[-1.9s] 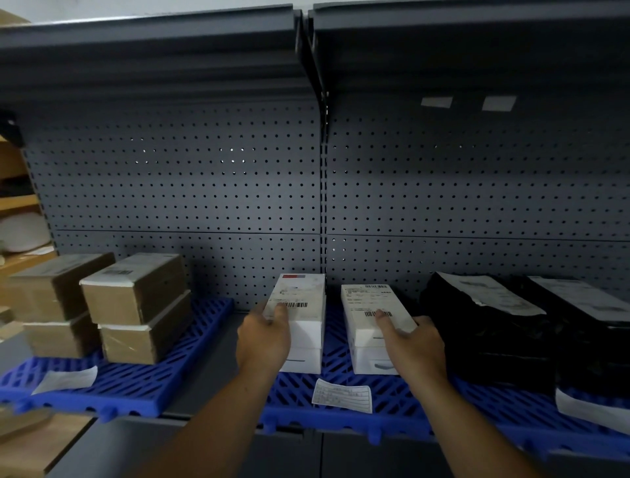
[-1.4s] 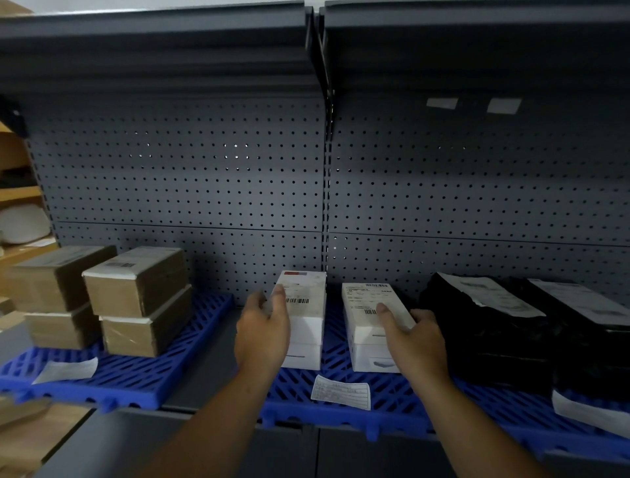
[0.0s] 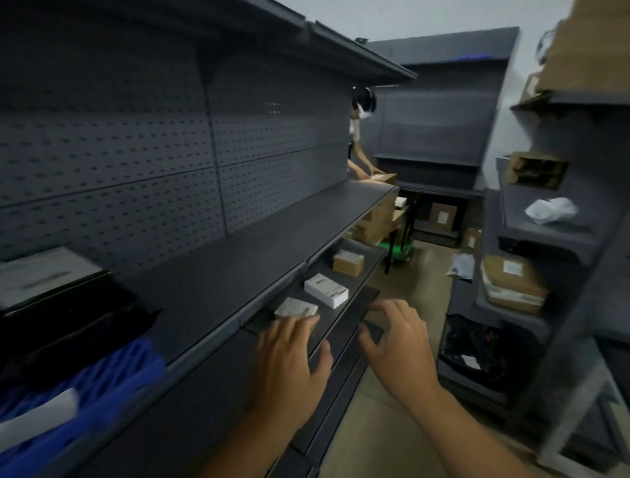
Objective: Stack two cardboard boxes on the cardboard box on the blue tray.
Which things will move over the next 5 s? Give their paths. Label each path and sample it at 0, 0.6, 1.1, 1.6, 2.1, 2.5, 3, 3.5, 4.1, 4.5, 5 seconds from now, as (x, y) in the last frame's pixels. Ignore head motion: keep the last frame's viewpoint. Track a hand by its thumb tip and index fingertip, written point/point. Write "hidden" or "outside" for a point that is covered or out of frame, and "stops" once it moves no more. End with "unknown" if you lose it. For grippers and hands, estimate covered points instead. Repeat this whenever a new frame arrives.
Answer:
cardboard box with white label: (295, 311) (295, 311) (295, 311) (295, 311) (297, 315) (300, 311) (312, 316) (352, 388) outside hidden hidden
cardboard box with white label: (348, 262) (348, 262) (348, 262) (348, 262) (347, 262) (345, 260) (342, 265) (318, 324) outside outside hidden
left hand: (327, 344)/(321, 320) (339, 274)/(332, 267) (333, 277)/(323, 274) (328, 283)/(314, 285) (308, 302)/(296, 313) (316, 299)/(298, 309) (319, 306)/(313, 311) (362, 371)/(365, 380) outside unknown
right hand: (361, 330)/(367, 312) (365, 269)/(368, 260) (352, 260)/(350, 254) (350, 257)/(346, 253) (347, 261)/(356, 254) (346, 263)/(350, 257) (341, 259)/(342, 264) (331, 327)/(321, 317) outside outside unknown

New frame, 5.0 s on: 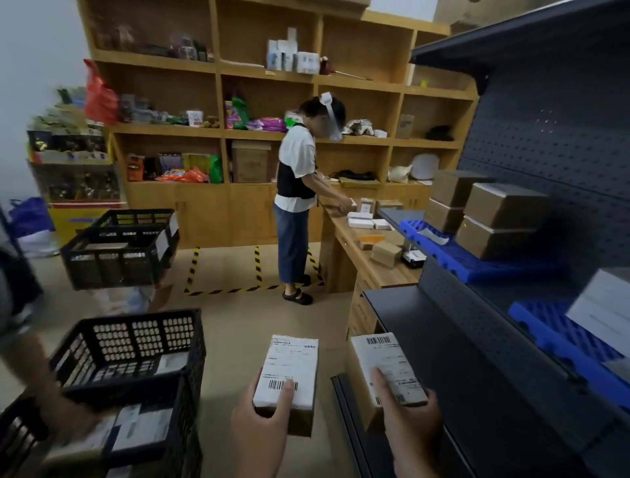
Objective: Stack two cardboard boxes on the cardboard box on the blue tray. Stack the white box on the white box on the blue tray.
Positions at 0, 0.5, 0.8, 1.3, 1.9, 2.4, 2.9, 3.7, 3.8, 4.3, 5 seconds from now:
cardboard box with white label: (288, 379) (312, 277) (388, 155) (471, 150) (481, 152) (476, 161) (482, 163) (466, 159) stops
cardboard box with white label: (385, 377) (364, 266) (444, 148) (523, 155) (511, 164) (503, 163) (512, 169) stops
left hand: (288, 380)/(275, 375) (315, 253)/(307, 260) (375, 139)/(373, 146) (460, 126)/(455, 135) (467, 128)/(458, 142) (463, 134)/(452, 153) (461, 131)/(456, 158) (493, 222)/(522, 223) (512, 250)/(548, 252) outside unknown
right hand: (374, 372)/(402, 388) (357, 249)/(379, 265) (446, 131)/(462, 156) (531, 134)/(549, 165) (530, 142)/(546, 171) (528, 144)/(539, 165) (533, 145)/(563, 181) (550, 260)/(584, 261) (569, 306)/(609, 308) outside unknown

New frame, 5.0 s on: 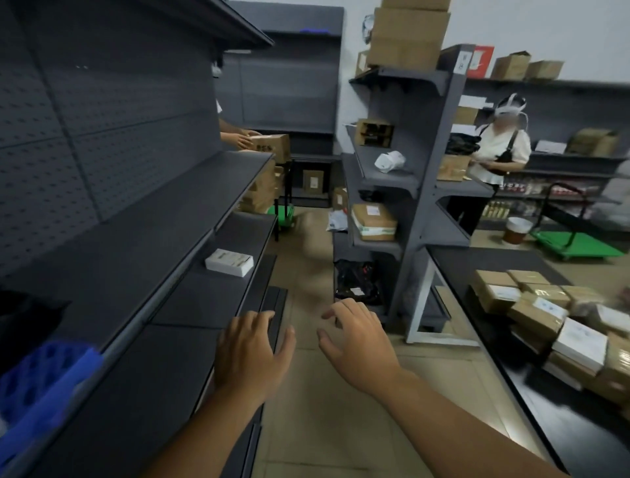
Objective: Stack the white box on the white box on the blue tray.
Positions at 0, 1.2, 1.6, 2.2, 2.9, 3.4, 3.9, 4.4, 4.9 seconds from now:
white box with two barcodes: (229, 262) (229, 262) (229, 262) (227, 261) (225, 299) outside hidden hidden hidden
left hand: (293, 327)/(274, 311) (248, 245)/(229, 248) (240, 263)/(225, 269) (242, 271)/(226, 287) (260, 304)/(247, 325) outside unknown
right hand: (319, 329)/(323, 316) (259, 243)/(259, 240) (240, 257)/(244, 250) (233, 262)/(235, 258) (241, 292)/(240, 293) (282, 466)/(268, 457) outside unknown

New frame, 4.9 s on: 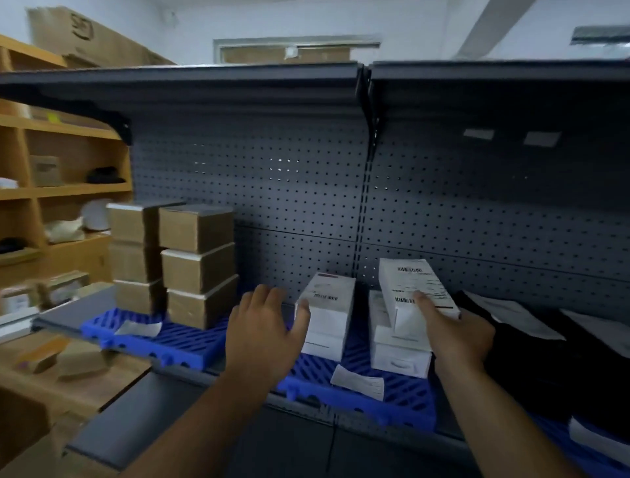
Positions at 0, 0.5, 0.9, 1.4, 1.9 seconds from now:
white box with two barcodes: (415, 296) (394, 292) (392, 297) stops
left hand: (302, 302)/(287, 300) (308, 277)/(299, 273) (300, 275)/(295, 271) (302, 277)/(300, 272) (300, 284)/(298, 278)
right hand: (415, 293)/(424, 304) (402, 283)/(411, 301) (405, 288)/(414, 306) (414, 292)/(424, 309) (419, 293)/(421, 307)

